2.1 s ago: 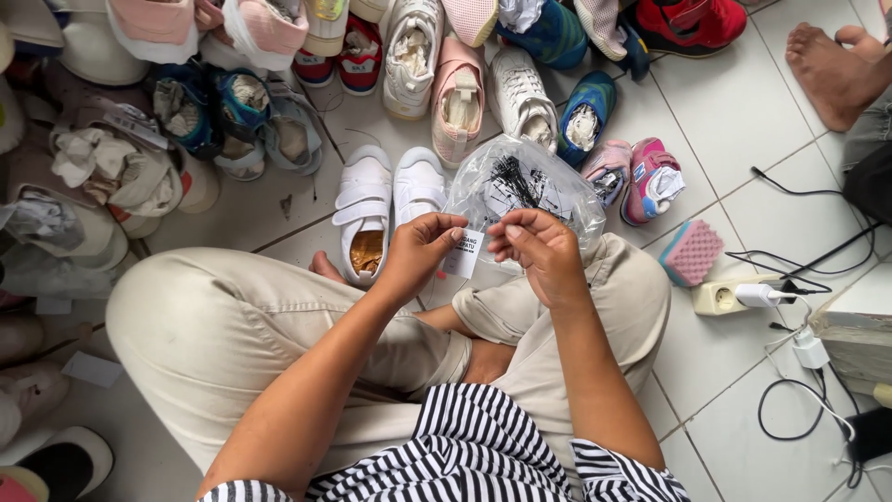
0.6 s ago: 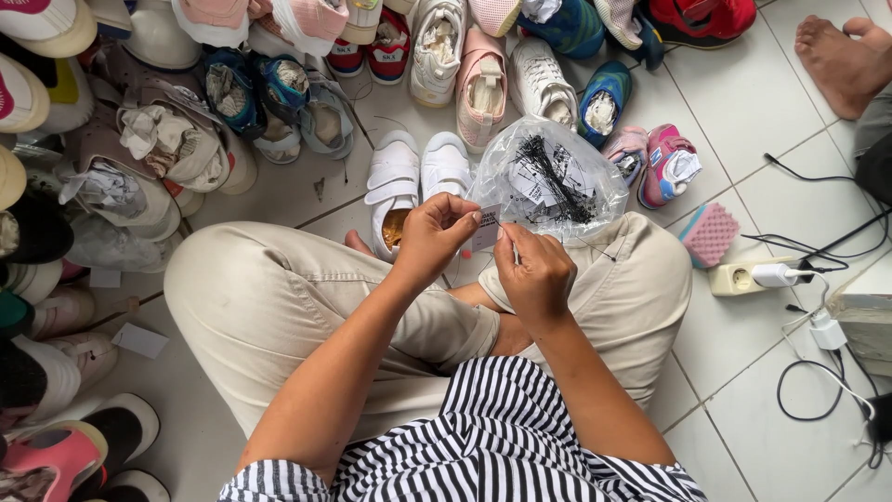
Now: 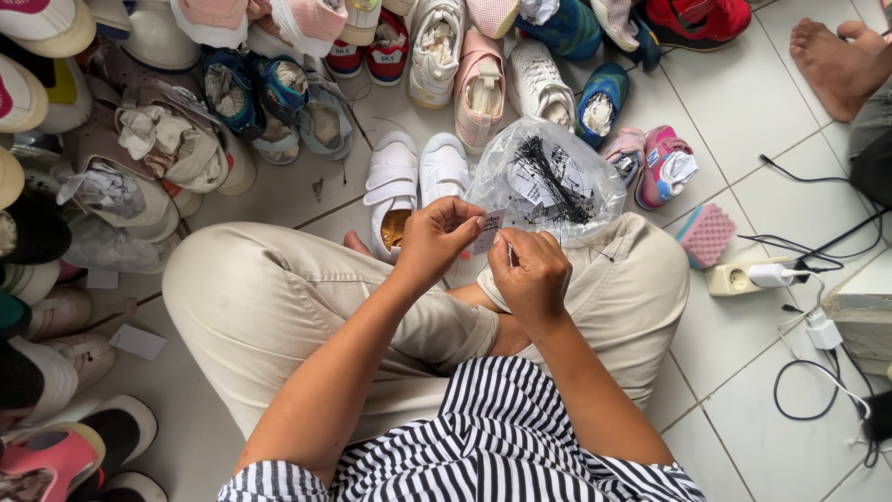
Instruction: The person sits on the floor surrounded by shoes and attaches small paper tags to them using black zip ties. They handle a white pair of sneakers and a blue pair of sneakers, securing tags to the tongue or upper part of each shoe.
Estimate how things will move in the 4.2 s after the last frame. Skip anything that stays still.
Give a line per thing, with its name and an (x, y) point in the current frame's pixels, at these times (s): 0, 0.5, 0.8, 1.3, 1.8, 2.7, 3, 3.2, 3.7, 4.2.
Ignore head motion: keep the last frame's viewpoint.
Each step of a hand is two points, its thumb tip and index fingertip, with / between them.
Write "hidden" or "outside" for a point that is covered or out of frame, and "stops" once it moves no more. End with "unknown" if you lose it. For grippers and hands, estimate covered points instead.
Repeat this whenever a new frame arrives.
small white paper tag: (488, 230) (492, 224) (493, 223) (490, 226) (473, 226) (446, 225) (445, 227) (450, 227) (447, 243) hidden
thin black zip tie: (505, 240) (503, 232) (502, 230) (497, 226) (499, 226) (429, 199) (432, 203) (457, 213) (458, 224) (463, 217)
left hand: (484, 224)/(483, 215) (483, 224)/(488, 215) (482, 224)/(488, 216) (482, 223)/(487, 218) (490, 227)/(493, 223) (412, 184)/(421, 187) (415, 185)/(421, 188) (442, 201)/(443, 206) (452, 215)/(456, 217) (426, 192)/(429, 177)
right hand: (502, 235)/(498, 237) (505, 234)/(502, 236) (506, 233)/(501, 233) (502, 232)/(496, 233) (506, 232)/(504, 239) (499, 242)/(493, 229) (498, 262)/(491, 230) (495, 235)/(488, 227) (454, 232)/(450, 230) (466, 215)/(464, 217)

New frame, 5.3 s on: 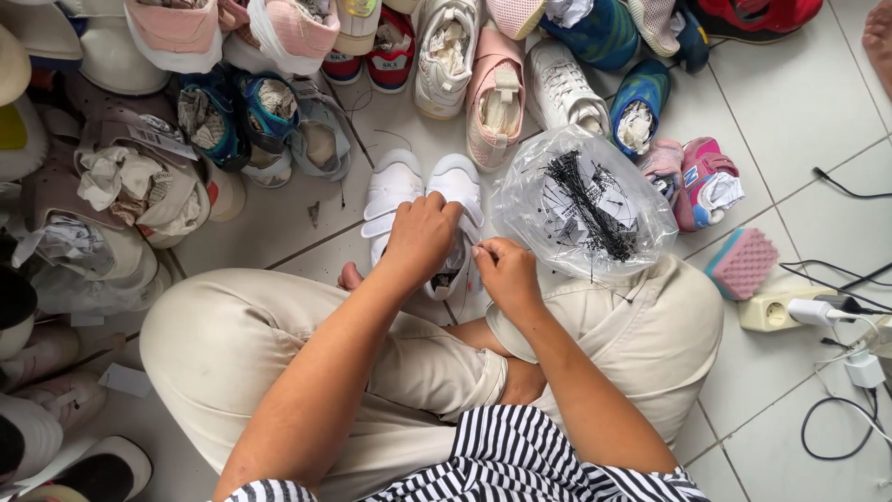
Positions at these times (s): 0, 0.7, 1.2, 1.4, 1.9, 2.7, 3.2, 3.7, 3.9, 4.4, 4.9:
white velcro sneaker with grey inside: (456, 220) (454, 218) (454, 213) (455, 214) (453, 210) (446, 203) (444, 205) (446, 220) stops
thin black zip tie: (472, 244) (458, 240) (453, 238) (450, 238) (448, 235) hidden hidden hidden hidden hidden (465, 280)
left hand: (444, 229)/(452, 212) (441, 227)/(451, 226) (443, 230)/(449, 218) (439, 242)/(446, 219) (433, 231)/(443, 216) (431, 231)/(443, 218) (436, 225)/(440, 215) (450, 225)/(443, 210) (441, 228)/(444, 208) (437, 281)/(445, 266) (446, 287)/(451, 284)
right hand: (477, 248)/(478, 252) (459, 243)/(457, 247) (452, 239)/(450, 238) (451, 240)/(452, 238) (450, 234)/(452, 237) (454, 225)/(455, 212) (455, 223)/(458, 216) (479, 242)/(478, 242) (493, 257)/(489, 254) (498, 275)/(492, 273) (474, 279)/(470, 276)

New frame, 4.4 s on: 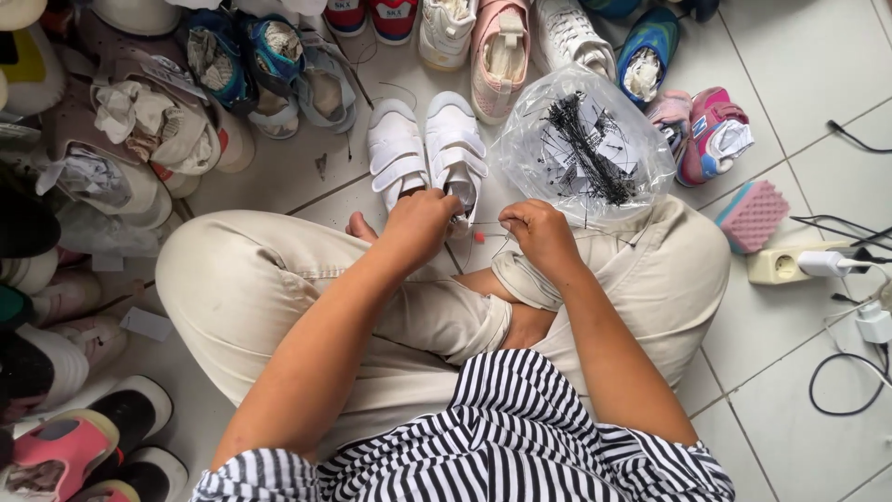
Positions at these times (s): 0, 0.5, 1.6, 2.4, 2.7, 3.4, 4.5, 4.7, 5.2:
thin black zip tie: hidden (472, 227) (485, 202) (485, 207) (485, 206) (485, 208) (485, 203) stops
left hand: (445, 229)/(452, 213) (453, 232)/(458, 229) (473, 203)/(473, 191) (473, 209)/(478, 202) (475, 209)/(478, 204) (477, 215)/(478, 211) (475, 207)/(476, 204) (475, 205)/(476, 198) (476, 201)/(473, 206)
right hand: (505, 223)/(499, 220) (481, 227)/(477, 224) (494, 205)/(498, 185) (488, 208)/(494, 198) (488, 208)/(491, 197) (489, 208)/(493, 198) (491, 204)/(489, 194) stops

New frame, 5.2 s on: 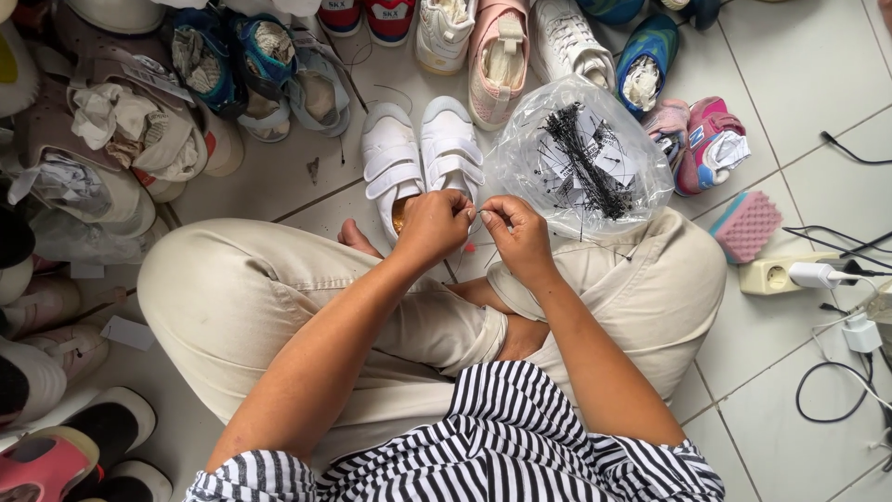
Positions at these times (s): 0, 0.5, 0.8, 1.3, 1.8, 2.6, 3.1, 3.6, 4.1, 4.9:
white velcro sneaker with brown insole: (393, 170) (393, 170) (393, 170) (393, 170) (393, 170) (388, 169) (387, 164) (399, 168) (322, 175) outside
white velcro sneaker with grey inside: (452, 163) (452, 163) (452, 163) (452, 163) (452, 163) (445, 174) (443, 170) (459, 174) (452, 128) outside
small white paper tag: hidden hidden hidden hidden (474, 228) (450, 225) hidden hidden hidden hidden
thin black zip tie: (477, 211) (477, 209) (475, 209) (475, 209) (450, 219) hidden hidden hidden hidden outside
left hand: (472, 211)/(469, 216) (469, 210)/(470, 216) (468, 210)/(467, 217) (469, 209)/(470, 214) (441, 208)/(441, 204) (399, 212)/(370, 189) (396, 214)/(356, 175) (400, 203)/(359, 180) (317, 248)/(281, 201) outside
right hand: (486, 209)/(483, 209) (483, 206)/(481, 209) (482, 207)/(479, 211) (481, 207)/(477, 208) (469, 247)/(478, 208) (441, 247)/(465, 211) (437, 251)/(449, 229) (453, 243)/(463, 245) (441, 236)/(457, 232) outside

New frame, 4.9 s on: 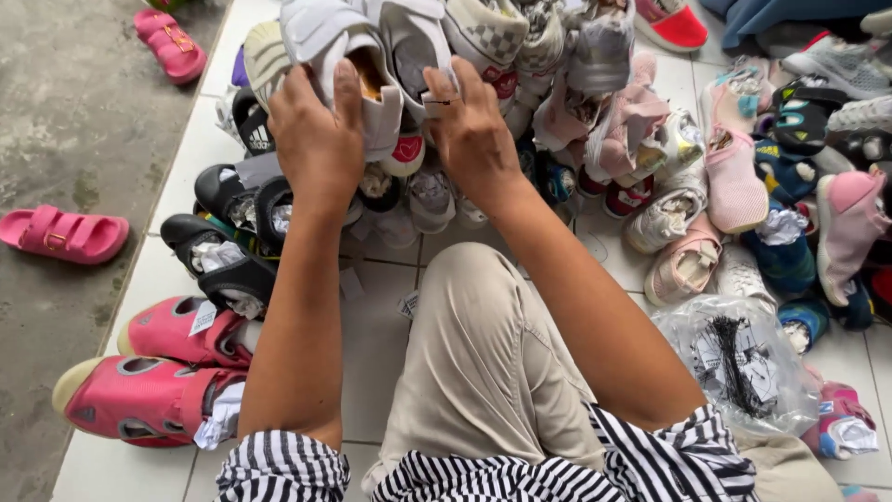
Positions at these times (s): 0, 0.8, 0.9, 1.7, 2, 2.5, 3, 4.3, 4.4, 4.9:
white velcro sneaker with brown insole: (341, 63) (359, 199) (370, 269) (376, 292) (382, 279) (382, 281) (419, 269) hidden hidden hidden
white velcro sneaker with grey inside: (415, 49) (465, 206) (446, 290) (405, 328) (415, 304) (418, 302) hidden hidden hidden hidden
small white paper tag: hidden (492, 295) (469, 358) (422, 333) hidden hidden hidden hidden hidden hidden
thin black zip tie: (436, 102) (484, 324) (491, 355) hidden hidden hidden hidden hidden hidden hidden
blue-green sneaker with white paper stuffing: (783, 251) (783, 251) (783, 251) (783, 251) (783, 251) (783, 251) (783, 251) (802, 237) (797, 238) (815, 248)
left hand: (343, 66)/(299, 69) (329, 260)/(314, 191) (329, 330)/(320, 268) (367, 308)/(362, 300) (367, 299)/(365, 292) (362, 323)/(351, 314) (413, 297)/(411, 274) (781, 228)/(797, 223) (782, 224)/(787, 220) (795, 229)/(794, 227)
right hand: (437, 112)/(429, 74) (419, 331)/(463, 313) (411, 402)/(452, 381) (391, 354)/(405, 343) (385, 358)/(387, 348) (374, 361)/(368, 345) (420, 373)/(414, 330) (750, 349)/(761, 338) (750, 349)/(759, 339) (801, 342)/(807, 339)

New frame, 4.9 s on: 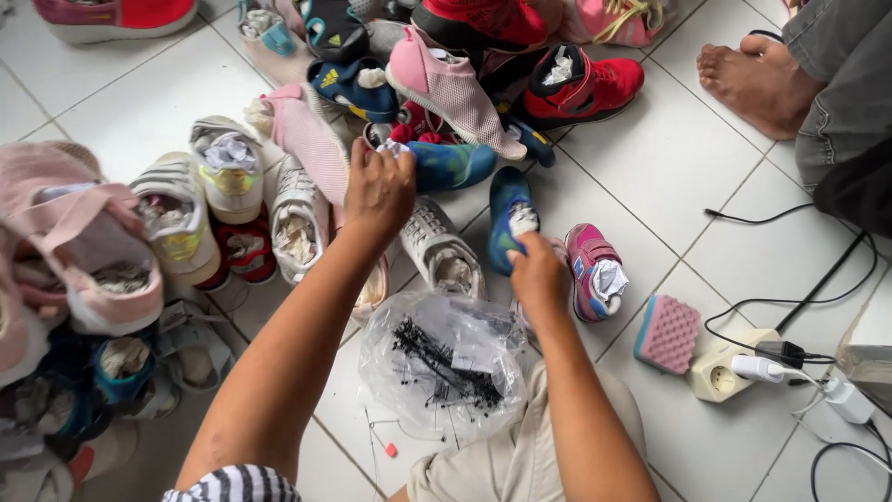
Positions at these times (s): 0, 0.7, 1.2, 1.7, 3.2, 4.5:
blue-green sneaker with white paper stuffing: (439, 166) (295, 414) (297, 414) (306, 406) (293, 423) (293, 423)
blue-green sneaker with beige paper stuffing: (511, 220) (311, 452) (327, 417) (329, 419) (321, 407) (321, 407)
clear plastic bag of ties and tags: (442, 367) (442, 367) (442, 367) (442, 367) (458, 358) (444, 358)
left hand: (402, 171)/(399, 170) (289, 440)/(282, 447) (300, 452)/(282, 432) (290, 437)/(273, 426) (405, 401)/(406, 402) (383, 417)/(383, 418)
right hand: (512, 254)/(517, 244) (361, 472)/(370, 467) (359, 465)/(362, 443) (363, 453)/(364, 440) (453, 383)/(446, 372) (449, 343)/(445, 325)

